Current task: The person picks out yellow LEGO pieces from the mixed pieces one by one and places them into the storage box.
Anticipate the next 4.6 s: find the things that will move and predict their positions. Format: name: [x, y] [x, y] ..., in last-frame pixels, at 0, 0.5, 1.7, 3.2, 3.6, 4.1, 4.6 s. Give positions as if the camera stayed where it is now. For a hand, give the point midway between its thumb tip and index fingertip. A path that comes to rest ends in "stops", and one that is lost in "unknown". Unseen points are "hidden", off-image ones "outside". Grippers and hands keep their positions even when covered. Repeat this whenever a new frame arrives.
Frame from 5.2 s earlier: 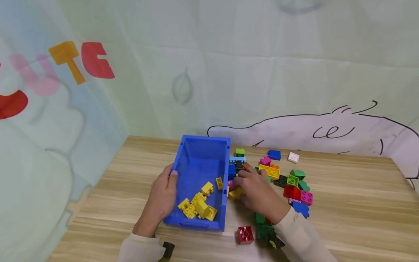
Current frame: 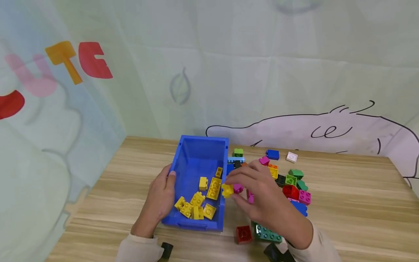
small yellow brick: [227, 191] [212, 198] [208, 202] stops
small yellow brick: hidden hidden [249, 179] [235, 173] [216, 190] [212, 195] hidden
right hand: [219, 191] [204, 200] [238, 176] [228, 175] [208, 190] [204, 198] [225, 186]

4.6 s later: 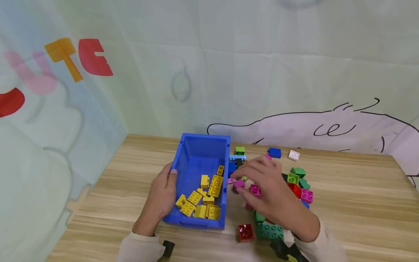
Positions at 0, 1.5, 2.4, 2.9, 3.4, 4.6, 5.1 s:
yellow brick: hidden [281, 206] [210, 195] [210, 195] [212, 195] [215, 199] [215, 199]
right hand: [226, 185] [268, 207] [200, 195] [199, 197] [200, 197] [263, 169] [263, 173]

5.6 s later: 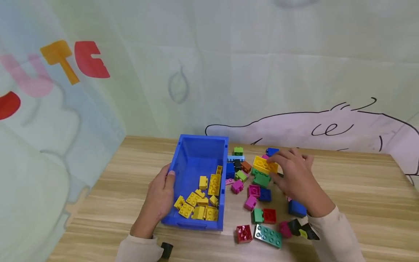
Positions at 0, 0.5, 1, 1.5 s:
wide yellow 2x4 piece: [265, 165] [226, 175] [206, 185] [198, 201]
right hand: [258, 169] [220, 180] [201, 189] [209, 188]

